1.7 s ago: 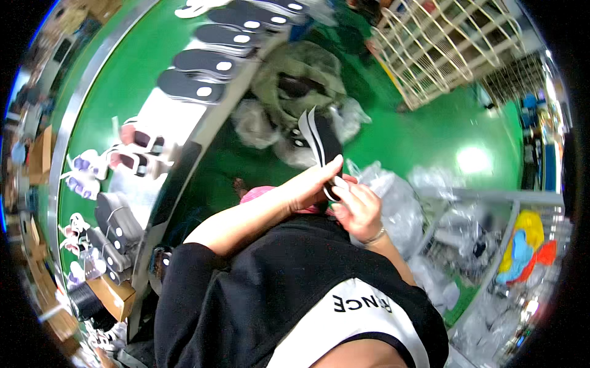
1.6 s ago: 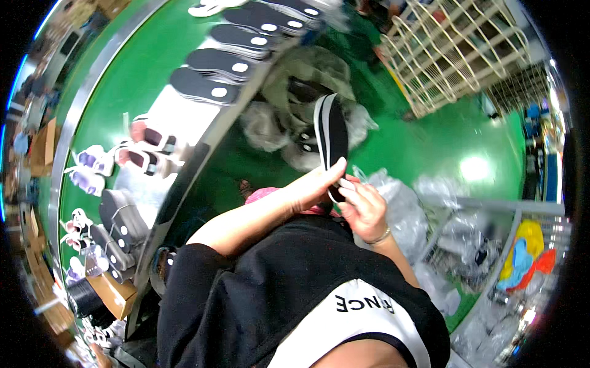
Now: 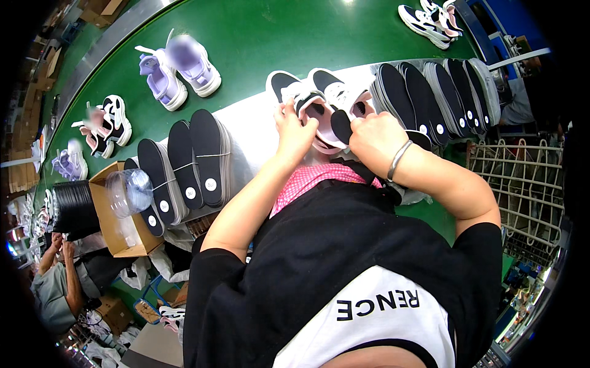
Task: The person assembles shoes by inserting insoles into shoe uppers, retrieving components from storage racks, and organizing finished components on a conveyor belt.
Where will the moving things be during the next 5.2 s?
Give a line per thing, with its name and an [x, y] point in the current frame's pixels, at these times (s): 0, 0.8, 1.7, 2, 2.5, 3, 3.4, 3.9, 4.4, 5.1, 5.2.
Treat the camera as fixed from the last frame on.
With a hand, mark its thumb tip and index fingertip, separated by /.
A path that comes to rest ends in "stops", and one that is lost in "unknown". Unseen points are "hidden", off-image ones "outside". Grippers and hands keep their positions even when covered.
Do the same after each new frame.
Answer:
black, white and pink sneaker: [304, 112] [308, 114] [306, 113] [307, 112] [310, 112] [293, 103] stops
black, white and pink sneaker: [343, 97] [343, 97] [343, 97] [343, 97] [343, 97] [343, 97] [362, 110] [355, 109] stops
black insole: [355, 133] [335, 125] [324, 116] [324, 113] [326, 117] [309, 111] stops
black insole: [395, 95] [395, 95] [395, 95] [395, 95] [395, 95] [421, 92] [439, 126] [379, 121] [371, 113] [367, 110] [367, 110]
left hand: [312, 120]/[289, 98] [317, 90]/[308, 92] [313, 117]/[304, 93] [312, 114]/[304, 91] [313, 114]/[309, 93] [365, 123]/[360, 89] [363, 93]/[351, 91] [361, 92]/[357, 93] [360, 94]/[350, 93] stops
right hand: [360, 144]/[362, 140] [352, 143]/[355, 134] [320, 137]/[325, 134] [327, 133]/[330, 132] [341, 149]/[340, 143] [417, 105]/[430, 100] [429, 108]/[425, 117] [384, 142]/[389, 127] [367, 129]/[372, 128] [363, 123]/[367, 120] [366, 124]/[369, 122]

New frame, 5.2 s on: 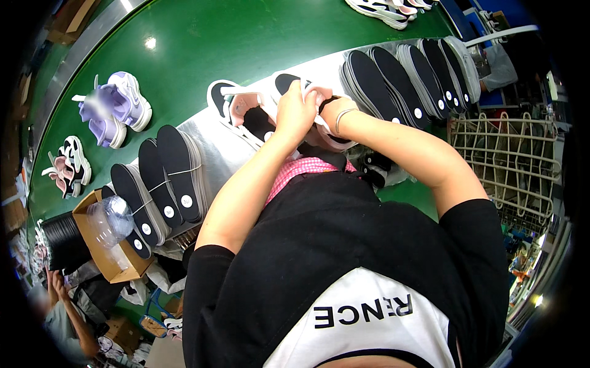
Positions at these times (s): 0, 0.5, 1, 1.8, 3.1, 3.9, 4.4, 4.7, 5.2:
black, white and pink sneaker: [240, 114] [240, 114] [240, 114] [240, 114] [189, 59] [148, 74] stops
black, white and pink sneaker: [312, 110] [316, 110] [314, 112] [318, 110] [233, 57] [180, 50] stops
black, white and pink sneaker: [376, 12] [376, 12] [376, 12] [376, 12] [376, 12] [376, 12] [376, 12] outside [286, 103]
black, white and pink sneaker: outside outside outside outside outside outside outside outside [308, 70]
black insole: [325, 108] [331, 115] [328, 119] [329, 118] [223, 64] [188, 49] stops
left hand: [314, 94]/[304, 92] [314, 95]/[305, 92] [308, 105]/[304, 97] [288, 122]/[275, 106] [207, 59]/[182, 37] [285, 118]/[273, 100] [281, 126]/[270, 109] [284, 122]/[273, 105] [289, 96]/[268, 79]
right hand: [326, 124]/[330, 119] [347, 145]/[344, 138] [340, 149]/[336, 138] [346, 138]/[339, 126] [494, 129]/[289, 149] [551, 158]/[516, 184] [381, 17]/[381, 14] outside [306, 108]/[302, 106]

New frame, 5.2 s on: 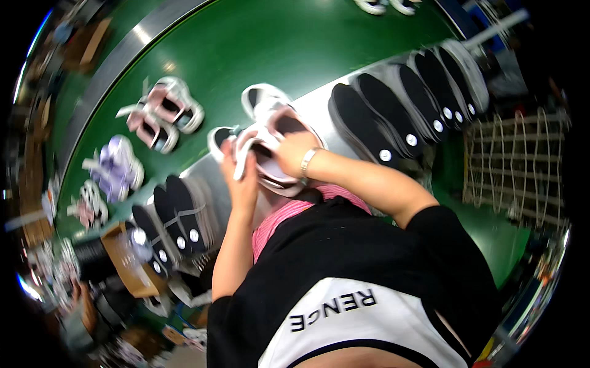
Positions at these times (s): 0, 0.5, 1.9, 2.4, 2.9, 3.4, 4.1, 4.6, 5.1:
black, white and pink sneaker: [256, 160] [249, 175] [242, 187] stops
black, white and pink sneaker: [281, 118] [269, 156] stops
left hand: [257, 154]/[238, 137] [238, 141]/[244, 143] [131, 255]/[125, 256] [249, 285]/[237, 297] [349, 299]/[356, 298] [347, 304]/[362, 308] [347, 302]/[359, 301] [325, 295]/[325, 296] [248, 258]/[244, 252]
right hand: [281, 158]/[279, 154] [251, 171]/[247, 163] [259, 196]/[253, 189] [255, 216]/[243, 214] [256, 199]/[242, 202] [253, 157]/[235, 157] [254, 137]/[240, 127] [271, 237]/[262, 230] [344, 207]/[339, 196]

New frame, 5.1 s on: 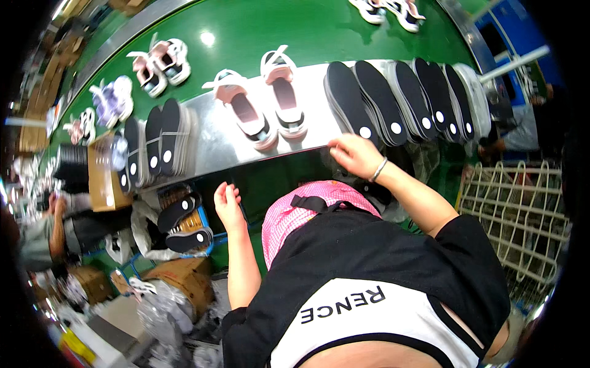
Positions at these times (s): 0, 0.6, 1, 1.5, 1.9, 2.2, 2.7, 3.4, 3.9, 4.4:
black, white and pink sneaker: [245, 110] [248, 109] [257, 104] [256, 98] [257, 97] [263, 99] [263, 101] [271, 102] [274, 101] [246, 90]
black insole: [413, 97] [413, 97] [410, 90] [406, 67] [268, 96] [272, 106] [277, 101] [287, 104] [285, 109] [247, 99]
black insole: hidden hidden hidden hidden hidden hidden hidden hidden [403, 83] [432, 81]
left hand: [228, 187]/[226, 183] [248, 122]/[229, 112] [258, 117]/[237, 109] [251, 77]/[253, 76] [259, 84]/[259, 81] [261, 91]/[259, 83] [262, 102]/[257, 85] [268, 99]/[262, 82] [269, 106]/[269, 88] [238, 78]/[216, 57]
right hand: [335, 153]/[334, 145] [348, 135]/[360, 116] [403, 109]/[415, 100] [408, 85]/[414, 82] [271, 110]/[276, 107] [282, 134]/[294, 116] [275, 121]/[277, 119] [285, 125]/[286, 122] [287, 140]/[278, 123] [408, 76]/[410, 74]

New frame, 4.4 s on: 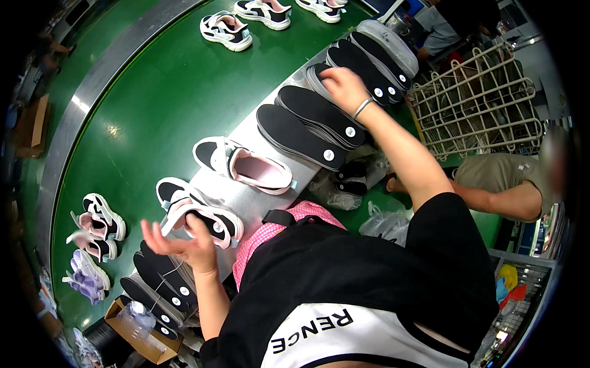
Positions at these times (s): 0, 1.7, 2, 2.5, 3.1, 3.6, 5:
black, white and pink sneaker: [200, 213] [200, 213] [200, 213] [200, 213] [200, 213] [200, 213] [110, 187]
black, white and pink sneaker: [244, 166] [234, 161] [241, 162] [239, 160] [243, 159] [215, 166] [127, 156]
black insole: [355, 74] [255, 159] [257, 153] [261, 154] [272, 163] hidden [126, 163]
left hand: [185, 218]/[154, 223] [230, 155]/[225, 156] [233, 146]/[224, 149] [231, 144]/[222, 146] [240, 140]/[247, 140] [256, 154]/[243, 146] [121, 176]/[91, 174]
right hand: [326, 80]/[325, 75] [262, 177]/[262, 169] [263, 171]/[265, 164] [293, 172]/[289, 166] [250, 148]/[255, 157] [266, 149]/[268, 158] unknown

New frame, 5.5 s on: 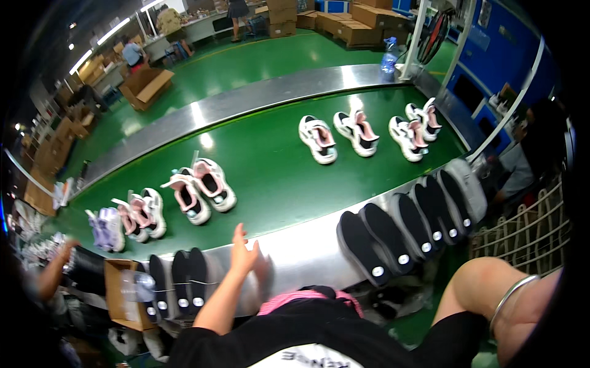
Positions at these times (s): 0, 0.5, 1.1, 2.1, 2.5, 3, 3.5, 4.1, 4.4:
black, white and pink sneaker: [317, 139] [317, 139] [313, 142] [259, 261] [266, 263] stops
black, white and pink sneaker: [356, 132] [356, 132] [356, 132] [300, 255] stops
stack of black insoles: [361, 247] [361, 247] [361, 247] [361, 247] [361, 247] [355, 246] [356, 259] [351, 264] [351, 264]
left hand: [256, 242]/[238, 224] [268, 253]/[257, 237] [273, 254]/[266, 241] [254, 266]/[249, 257] [290, 267]/[280, 243] [355, 246]/[351, 251] [346, 269]/[354, 260] [343, 278]/[351, 265] [344, 278]/[351, 264]

